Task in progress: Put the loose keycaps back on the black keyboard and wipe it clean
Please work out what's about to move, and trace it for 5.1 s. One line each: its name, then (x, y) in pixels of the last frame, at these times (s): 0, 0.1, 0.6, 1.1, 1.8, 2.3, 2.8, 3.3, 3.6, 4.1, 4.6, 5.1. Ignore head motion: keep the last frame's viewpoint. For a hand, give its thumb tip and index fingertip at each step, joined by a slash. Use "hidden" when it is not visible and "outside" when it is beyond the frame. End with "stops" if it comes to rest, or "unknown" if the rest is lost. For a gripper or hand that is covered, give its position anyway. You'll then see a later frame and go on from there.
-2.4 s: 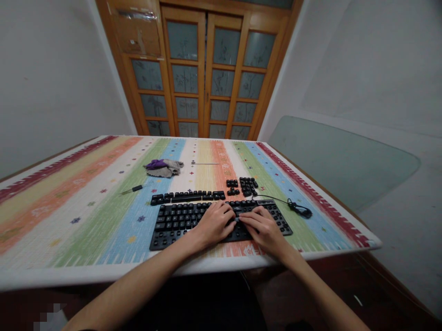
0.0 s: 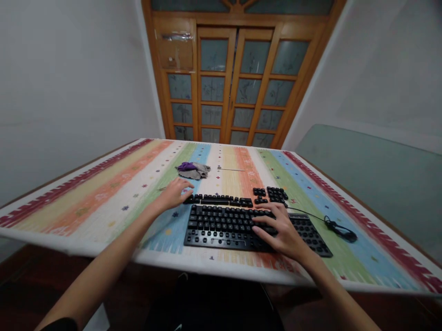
wide black shift keycap: (189, 194) (187, 193) (188, 192) (192, 226) (193, 231) stops
small black keycap: (200, 196) (200, 196) (200, 196) (200, 196) (200, 196) (200, 196) (200, 196) (200, 196) (197, 195) (199, 196) (204, 233) (204, 233)
left hand: (193, 191)/(194, 191) (188, 192)/(189, 193) (187, 191)/(185, 194) (186, 229)/(190, 229) (189, 234)/(191, 231) (189, 235)/(193, 232) (191, 237)/(192, 234) (190, 202)/(192, 203) (196, 194)/(196, 195) (196, 194)/(196, 197) (201, 233)/(204, 231) (201, 233)/(206, 230)
right hand: (255, 226)/(253, 222) (249, 223)/(246, 220) (226, 215)/(223, 216) (199, 233)/(196, 230) (199, 235)/(196, 235) (197, 241)/(197, 238) (198, 244)/(198, 239) (210, 220)/(206, 219) (220, 211)/(216, 212) (217, 216)/(214, 214) (208, 238)/(205, 235) (205, 236)/(204, 238)

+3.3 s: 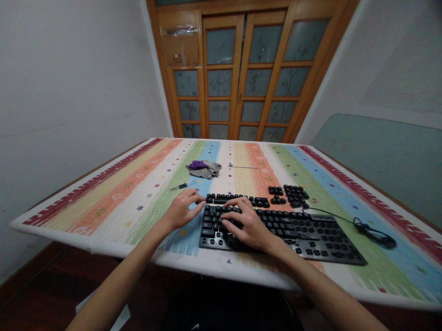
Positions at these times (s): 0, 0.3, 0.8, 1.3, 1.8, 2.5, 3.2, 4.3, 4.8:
small black keycap: (209, 196) (209, 194) (211, 195) (218, 232) stops
left hand: (203, 203)/(205, 203) (209, 193)/(208, 194) (208, 194)/(209, 196) (216, 235)/(219, 233) (216, 235)/(221, 231) (217, 235)/(220, 233) (217, 240)/(221, 236) (210, 191)/(210, 192) (214, 193)/(212, 194)
right hand: (225, 221)/(221, 220) (235, 212)/(231, 213) (232, 217)/(228, 215) (224, 240)/(221, 237) (221, 238)/(219, 239) (223, 236)/(219, 237) (220, 243)/(220, 241) (232, 225)/(229, 228) (233, 225)/(230, 229)

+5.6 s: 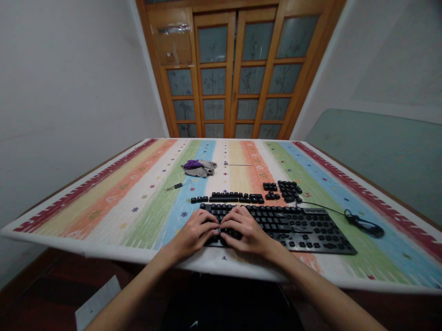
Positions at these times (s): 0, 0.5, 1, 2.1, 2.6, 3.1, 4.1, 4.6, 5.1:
small black keycap: (214, 194) (214, 194) (214, 194) (214, 194) (214, 194) (214, 194) (214, 194) (214, 193) (227, 215)
left hand: (217, 230)/(222, 229) (218, 234)/(222, 230) (217, 233)/(220, 231) (217, 236)/(221, 234) (218, 235)/(221, 235) (217, 235)/(221, 237) (213, 191)/(214, 191) (215, 194)/(213, 193) (226, 219)/(224, 217)
right hand: (222, 234)/(220, 232) (222, 235)/(220, 237) (222, 235)/(220, 237) (223, 235)/(224, 239) (221, 237)/(222, 239) (221, 238)/(221, 240) (231, 225)/(230, 230) (231, 224)/(231, 230) (232, 225)/(231, 224)

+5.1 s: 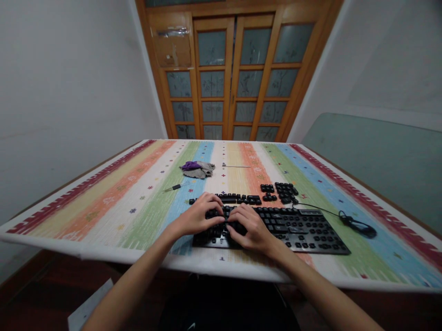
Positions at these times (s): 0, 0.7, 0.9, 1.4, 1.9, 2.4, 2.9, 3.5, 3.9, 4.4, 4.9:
small black keycap: (224, 216) (224, 230) stops
left hand: (224, 220)/(222, 218) (224, 235)/(224, 235) (223, 236)/(225, 233) (223, 235)/(225, 235) (223, 233)/(225, 235) (224, 236)/(225, 238) (224, 235)/(225, 238) (224, 236)/(224, 239) (219, 202)/(218, 202) (216, 195)/(214, 196) (222, 197)/(220, 198)
right hand: (230, 226)/(228, 225) (228, 237)/(224, 239) (227, 237)/(224, 238) (228, 236)/(229, 242) (227, 235)/(228, 240) (227, 238)/(225, 241) (227, 238)/(226, 241) (226, 238)/(226, 241) (241, 227)/(236, 228) (243, 227)/(239, 230) (242, 226)/(238, 226)

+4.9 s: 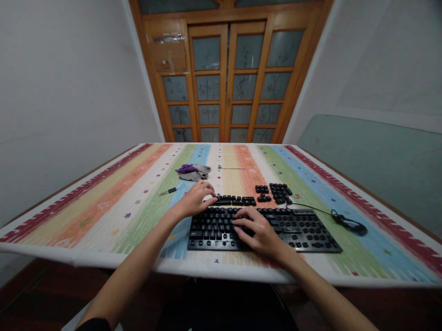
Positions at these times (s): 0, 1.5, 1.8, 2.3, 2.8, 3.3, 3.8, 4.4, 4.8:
small black keycap: (215, 198) (227, 231) (227, 231) (226, 233) stops
left hand: (217, 200)/(215, 200) (226, 237)/(227, 235) (225, 236)/(227, 236) (225, 236)/(225, 239) (226, 238)/(225, 240) (227, 238)/(226, 241) (226, 238)/(225, 242) (226, 239)/(226, 242) (224, 214)/(221, 217)
right hand: (237, 228)/(233, 227) (229, 236)/(227, 237) (229, 237)/(227, 237) (229, 239)/(228, 242) (228, 241)/(226, 242) (228, 241)/(226, 242) (228, 242)/(226, 242) (228, 243)/(226, 241) (233, 237)/(228, 235)

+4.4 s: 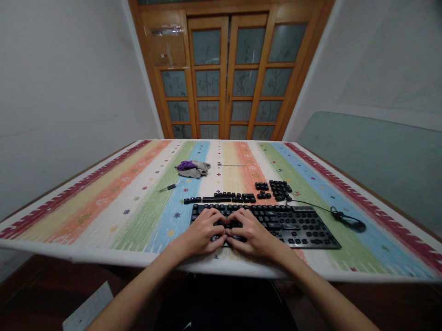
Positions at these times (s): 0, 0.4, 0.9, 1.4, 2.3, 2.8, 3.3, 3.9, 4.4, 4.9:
small black keycap: (216, 194) (216, 193) (216, 193) (217, 193) (234, 227) (233, 229) stops
left hand: (225, 236)/(225, 238) (224, 210)/(221, 214) (217, 193)/(215, 196) (217, 193)/(215, 194) (232, 235)/(234, 232) (231, 235)/(234, 232) (231, 234)/(232, 233) (231, 236)/(231, 238) stops
right hand: (227, 239)/(225, 238) (233, 234)/(228, 232) (236, 229)/(233, 231) (238, 226)/(233, 227) (238, 232)/(235, 230) (236, 235)/(232, 233) (235, 233)/(230, 233) (234, 238)/(230, 239) stops

